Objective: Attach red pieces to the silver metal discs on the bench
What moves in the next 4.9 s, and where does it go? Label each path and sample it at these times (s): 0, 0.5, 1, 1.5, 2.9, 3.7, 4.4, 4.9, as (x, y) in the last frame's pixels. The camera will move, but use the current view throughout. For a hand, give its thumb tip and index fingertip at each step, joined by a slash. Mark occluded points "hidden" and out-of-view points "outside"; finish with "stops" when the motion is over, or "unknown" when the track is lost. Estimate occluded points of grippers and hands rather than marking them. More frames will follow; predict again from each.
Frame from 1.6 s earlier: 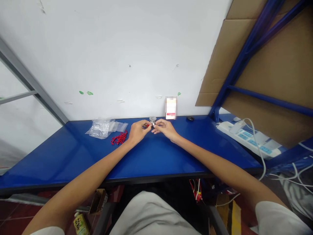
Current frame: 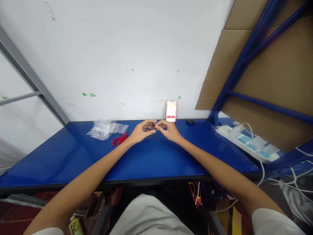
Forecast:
left hand: (156, 132)/(156, 123) (154, 129)/(154, 128) (153, 129)/(152, 128) (153, 128)/(152, 126) (150, 124)/(149, 124) (152, 130)/(153, 130) (154, 132)/(154, 133) (154, 127)/(153, 128)

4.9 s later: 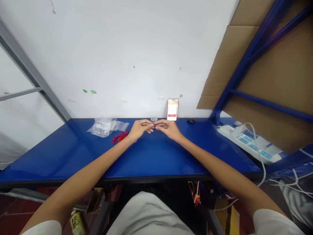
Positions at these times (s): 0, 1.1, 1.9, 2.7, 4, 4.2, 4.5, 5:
silver metal disc: (155, 126) (159, 126) hidden (177, 129) stops
silver metal disc: hidden hidden hidden (159, 118) (153, 126) (152, 126) (152, 125) (153, 129)
small red piece: hidden hidden hidden (137, 118) (150, 126) (150, 126) (152, 124) (154, 125)
left hand: (155, 125)/(154, 126) (158, 132)/(157, 125) (131, 130)/(123, 131) (140, 119)/(137, 118) (150, 128)/(149, 128) (153, 126)/(151, 128) (152, 126)/(152, 127) (153, 122)/(152, 124)
right hand: (156, 127)/(154, 125) (163, 123)/(160, 123) (164, 124)/(160, 121) (158, 118)/(156, 117) (153, 128)/(149, 123) (152, 127)/(150, 124) (153, 126)/(153, 124) (156, 125)/(155, 126)

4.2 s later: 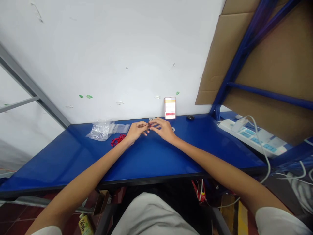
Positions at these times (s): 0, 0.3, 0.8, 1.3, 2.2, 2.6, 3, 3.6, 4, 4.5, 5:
silver metal disc: (150, 126) (150, 126) (152, 129) (165, 130) (168, 127) hidden hidden hidden hidden hidden hidden
silver metal disc: hidden hidden hidden hidden hidden hidden (153, 119) (154, 126) stops
small red piece: (148, 126) (150, 124) (152, 125) (166, 127) hidden hidden hidden hidden hidden hidden hidden
small red piece: hidden hidden hidden hidden hidden hidden (127, 134) (145, 124) (149, 128) stops
left hand: (150, 126)/(150, 128) (150, 126)/(150, 127) (150, 123)/(150, 125) (146, 124)/(147, 120) (126, 135)/(124, 136) (126, 136)/(125, 136) (129, 135)/(126, 134) (146, 125)/(147, 124) (150, 127)/(151, 128) stops
right hand: (150, 128)/(148, 124) (150, 126)/(150, 125) (154, 125)/(153, 126) (165, 126)/(165, 127) (165, 131)/(164, 128) (160, 122)/(159, 120) (156, 120)/(154, 122) (157, 128)/(155, 126) (156, 129)/(152, 127) stops

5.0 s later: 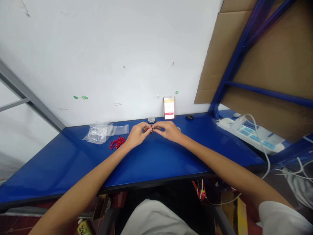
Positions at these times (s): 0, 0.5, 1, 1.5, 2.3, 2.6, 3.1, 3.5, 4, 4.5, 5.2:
silver metal disc: (153, 128) (152, 127) (152, 129) (169, 128) stops
silver metal disc: hidden hidden hidden hidden hidden hidden (151, 119) (151, 120) (152, 120) (151, 120) (154, 129)
small red piece: (151, 129) (151, 126) (152, 127) (170, 125) (170, 126) (170, 126) hidden hidden hidden hidden hidden
small red piece: hidden hidden hidden hidden hidden hidden hidden (120, 138) (124, 126) (128, 120) (145, 132)
left hand: (151, 129)/(152, 130) (153, 128)/(152, 128) (151, 129)/(151, 127) (145, 128)/(146, 125) (142, 126)/(143, 124) (132, 129)/(130, 130) (115, 138)/(120, 137) (118, 138)/(120, 138) (120, 130)/(122, 129) (127, 121)/(128, 120) (147, 131)/(144, 130)
right hand: (155, 131)/(151, 129) (153, 129)/(152, 126) (155, 127)/(153, 128) (172, 124)/(170, 125) (174, 118)/(173, 119) (168, 120)/(167, 121) (156, 121)/(151, 120) (154, 123)/(154, 124) (154, 121)/(154, 121) (153, 116)/(153, 117) (158, 130)/(154, 128)

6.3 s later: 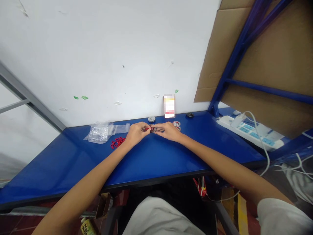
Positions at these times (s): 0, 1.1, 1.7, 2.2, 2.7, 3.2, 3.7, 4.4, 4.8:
silver metal disc: (153, 129) (154, 127) (153, 127) (151, 131) (171, 121) (179, 120) (184, 126) stops
small red piece: (149, 129) (151, 128) (152, 127) (154, 130) (172, 118) (179, 118) (183, 123) (183, 123) hidden
left hand: (149, 130)/(150, 130) (151, 131)/(151, 130) (153, 128)/(152, 127) (156, 132)/(156, 131) (145, 126)/(147, 121) (143, 125)/(144, 122) (137, 122)/(138, 121) (125, 131)/(121, 135) (127, 138)/(126, 139)
right hand: (156, 133)/(149, 127) (154, 131)/(149, 125) (155, 128)/(153, 128) (157, 129)/(155, 129) (171, 119)/(171, 119) (180, 117)/(179, 117) (182, 123)/(181, 123) (179, 123)/(180, 123) (174, 116)/(175, 119)

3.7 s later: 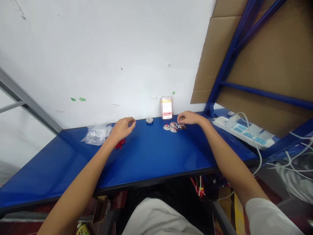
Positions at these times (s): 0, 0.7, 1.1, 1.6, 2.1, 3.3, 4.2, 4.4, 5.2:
silver metal disc: hidden hidden hidden (149, 120) (149, 120) (148, 127) stops
small red piece: hidden hidden hidden (129, 139) (133, 136) (145, 127) (145, 128) (145, 128) (149, 126)
left hand: (135, 123)/(136, 123) (123, 132)/(119, 136) (125, 140)/(124, 140) (126, 133)/(126, 132) (132, 137)/(135, 137) (145, 128)/(143, 128) (146, 129)/(146, 129) (146, 129)/(146, 129) (148, 126)/(148, 127)
right hand: (180, 124)/(179, 124) (176, 124)/(178, 124) (172, 118)/(173, 120) (155, 123)/(153, 120) (152, 121)/(152, 121) (151, 130)/(146, 127) (150, 130)/(145, 126) (150, 130)/(144, 124) (152, 125)/(150, 125)

